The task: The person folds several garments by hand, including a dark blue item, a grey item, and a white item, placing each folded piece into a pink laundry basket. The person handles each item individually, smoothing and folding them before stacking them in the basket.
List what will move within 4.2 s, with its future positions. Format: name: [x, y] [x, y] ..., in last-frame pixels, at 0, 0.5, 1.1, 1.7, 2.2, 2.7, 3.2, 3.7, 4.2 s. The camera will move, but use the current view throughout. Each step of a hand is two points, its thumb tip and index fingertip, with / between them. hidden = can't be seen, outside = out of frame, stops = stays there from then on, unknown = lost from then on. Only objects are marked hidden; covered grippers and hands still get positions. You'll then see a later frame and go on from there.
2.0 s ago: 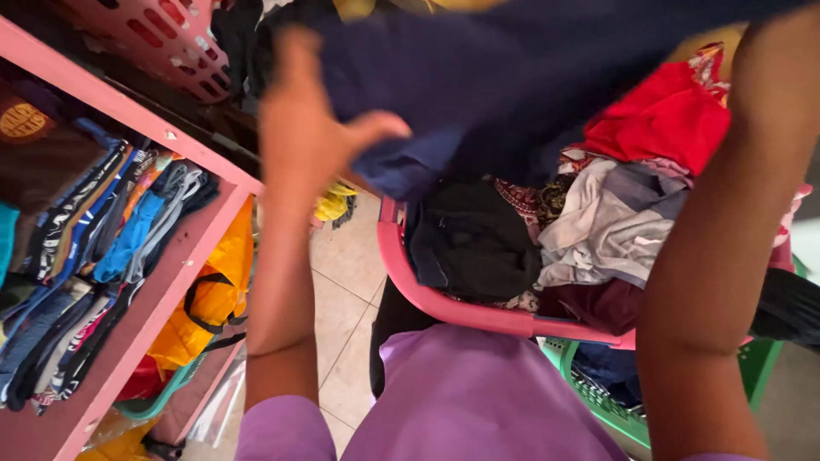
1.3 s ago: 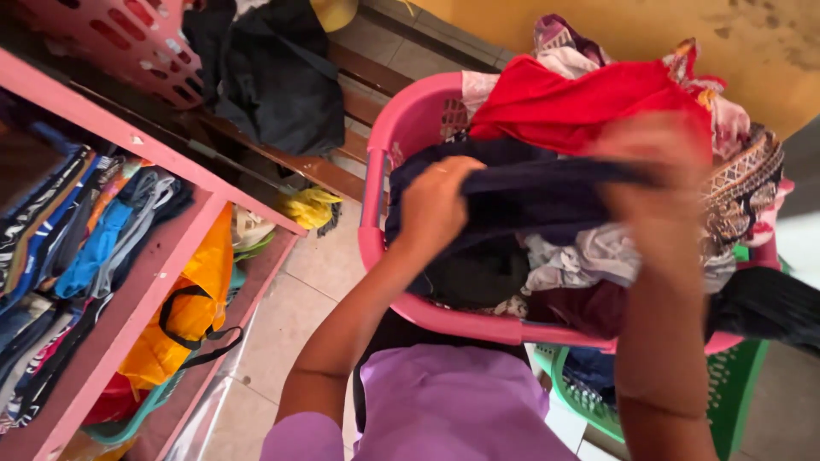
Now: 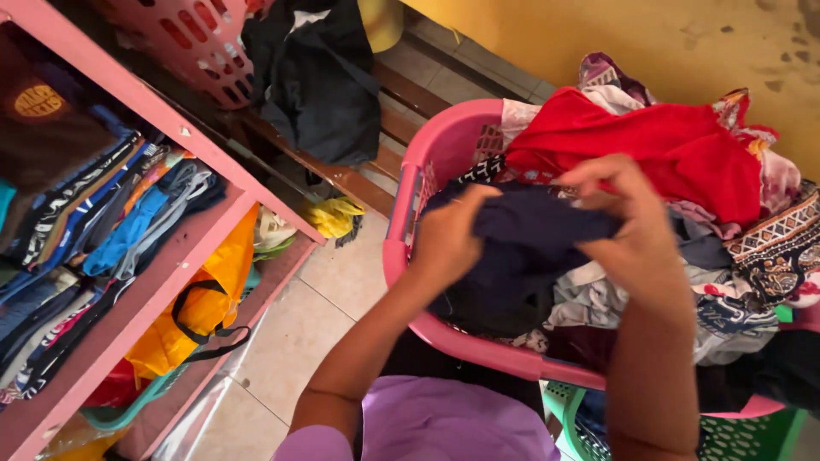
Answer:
dark navy garment: [525, 237] [480, 221] [582, 190] [512, 203] [525, 189] [575, 193] [547, 195] [541, 200] [650, 212]
left hand: [477, 227]/[490, 190] [443, 146]/[465, 124] [534, 227]/[530, 169] [534, 151]/[550, 119] [497, 111]/[504, 86] [552, 228]/[535, 208] [484, 175]/[502, 154] [535, 195]/[527, 142] [485, 192]/[508, 167]
right hand: [555, 227]/[568, 180] [506, 242]/[524, 180] [658, 116]/[638, 92] [590, 192]/[639, 159] [608, 226]/[602, 216] [576, 226]/[615, 158] [600, 218]/[626, 188] [577, 224]/[586, 213] unknown

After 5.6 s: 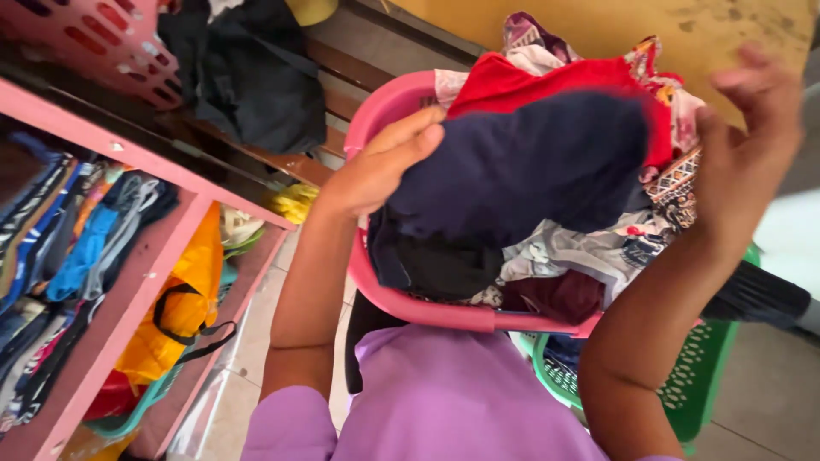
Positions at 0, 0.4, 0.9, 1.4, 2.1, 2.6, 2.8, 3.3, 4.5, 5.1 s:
dark navy garment: [519, 166] [492, 110] [533, 144] [502, 117] [505, 149] [527, 179] [496, 181] [592, 191] [603, 247] [788, 378]
left hand: [436, 130]/[440, 135] [437, 73]/[400, 18] [409, 92]/[407, 79] [434, 18]/[452, 23] [494, 168]/[471, 76] [478, 136]/[498, 109] [484, 109]/[504, 94] [502, 206]/[516, 175] [553, 229]/[588, 207] [655, 404]/[738, 369]
right hand: [693, 101]/[709, 92] [558, 119]/[576, 118] [805, 29]/[792, 19] [480, 157]/[495, 145] [597, 107]/[574, 115] [599, 150]/[663, 109] [498, 205]/[514, 170] [647, 201]/[672, 146] [664, 284]/[702, 254] outside

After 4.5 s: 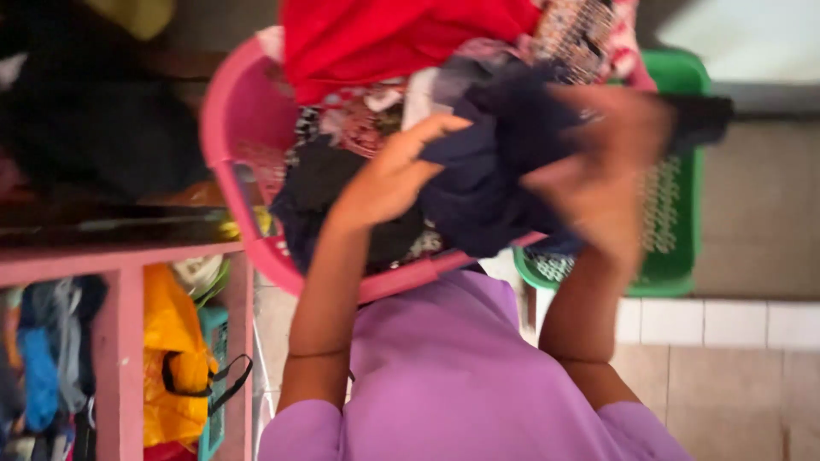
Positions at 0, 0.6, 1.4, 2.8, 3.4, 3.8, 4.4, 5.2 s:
dark navy garment: [500, 160] [760, 203] hidden hidden hidden hidden hidden hidden
grey shirt with slate-blue trim: [455, 83] [455, 83] [560, 100] outside [29, 205] [51, 218] outside [4, 279]
left hand: [437, 165]/[462, 126] [625, 286]/[691, 224] [493, 170]/[492, 151] [229, 159]/[231, 121] [144, 237]/[108, 227] [162, 220]/[155, 200] [210, 223]/[172, 191] [134, 205]/[122, 169]
right hand: [579, 171]/[608, 121] outside [560, 159]/[580, 138] [281, 187]/[229, 113] [314, 55]/[303, 45] [293, 61]/outside [246, 129]/[220, 127] [229, 177]/[251, 187]

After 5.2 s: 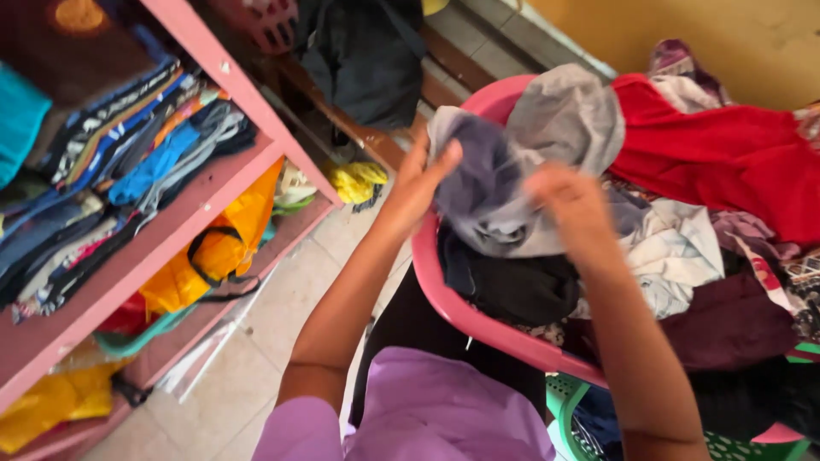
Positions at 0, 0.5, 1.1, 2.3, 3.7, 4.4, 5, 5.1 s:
grey shirt with slate-blue trim: [519, 173] [516, 165] [544, 199] [625, 217] [615, 142] [562, 169] [603, 183] [609, 184]
left hand: [455, 146]/[447, 110] [452, 174]/[449, 143] [528, 220]/[541, 163] [528, 195]/[531, 174] [510, 172]/[516, 106] [504, 144]/[505, 114] [558, 197]/[560, 161] [546, 175]/[555, 161]
right hand: [531, 184]/[530, 201] [531, 199]/[558, 153] [632, 202]/[626, 184] [775, 188]/[762, 160] [810, 114]/[791, 102] [627, 171]/[630, 177] [739, 130]/[709, 130] [749, 125]/[724, 129]

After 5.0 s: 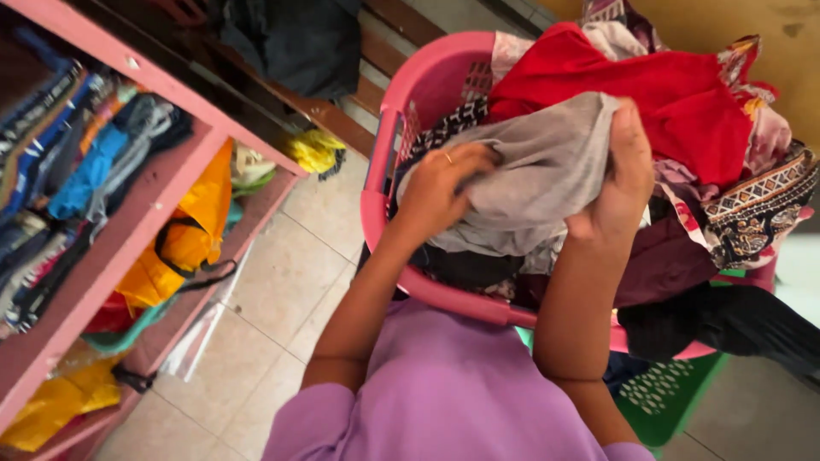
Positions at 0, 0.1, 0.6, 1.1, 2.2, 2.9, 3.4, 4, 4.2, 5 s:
grey shirt with slate-blue trim: [525, 177] [531, 177] [453, 165] [533, 194] [546, 159] [468, 179] [519, 188] [456, 155] [495, 149] [572, 133]
left hand: [488, 191]/[486, 156] [475, 171]/[481, 156] [415, 125]/[450, 99] [471, 209]/[489, 171] [519, 179]/[487, 120] [446, 124]/[477, 114] [526, 188]/[503, 165] [417, 74]/[389, 40] [521, 201]/[489, 135] [530, 207]/[531, 180]
right hand: [638, 119]/[613, 119] [647, 113]/[627, 116] [486, 159]/[500, 128] [564, 190]/[582, 118] [687, 147]/[686, 146] [495, 164]/[505, 138] [571, 145]/[590, 143] [519, 164]/[534, 184] [557, 139]/[565, 169] [600, 154]/[703, 67]

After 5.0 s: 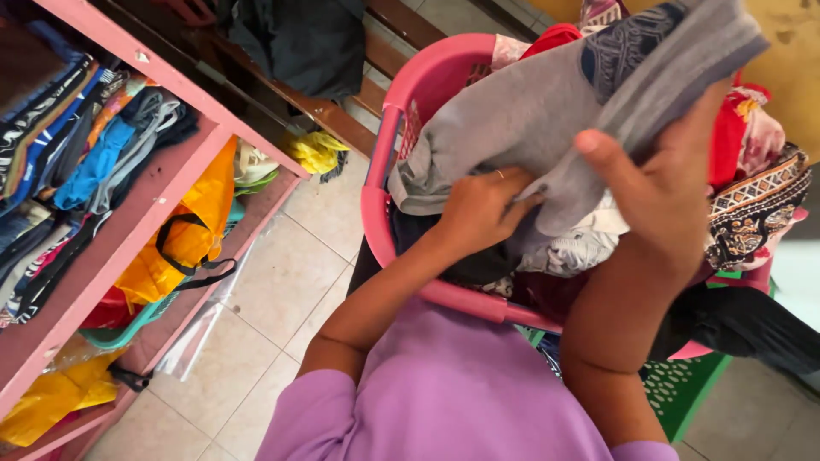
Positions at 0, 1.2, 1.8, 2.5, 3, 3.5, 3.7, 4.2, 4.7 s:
grey shirt with slate-blue trim: [564, 128] [454, 133] [510, 167] [463, 178] [476, 182] [461, 177] [476, 186] [477, 175] [453, 186]
left hand: [523, 203]/[524, 176] [488, 224]/[474, 154] [403, 184]/[403, 149] [436, 159]/[426, 125] [446, 173]/[450, 140] [438, 161]/[413, 116] [438, 166]/[420, 124] [465, 193]/[426, 122] [412, 146]/[408, 114]
right hand: [590, 146]/[688, 62] [497, 200]/[491, 165] [592, 155]/[615, 147] [484, 185]/[491, 183] [517, 173]/[533, 162] [502, 191]/[511, 187] [555, 203]/[566, 202] [513, 197]/[508, 183] [529, 187]/[521, 159]

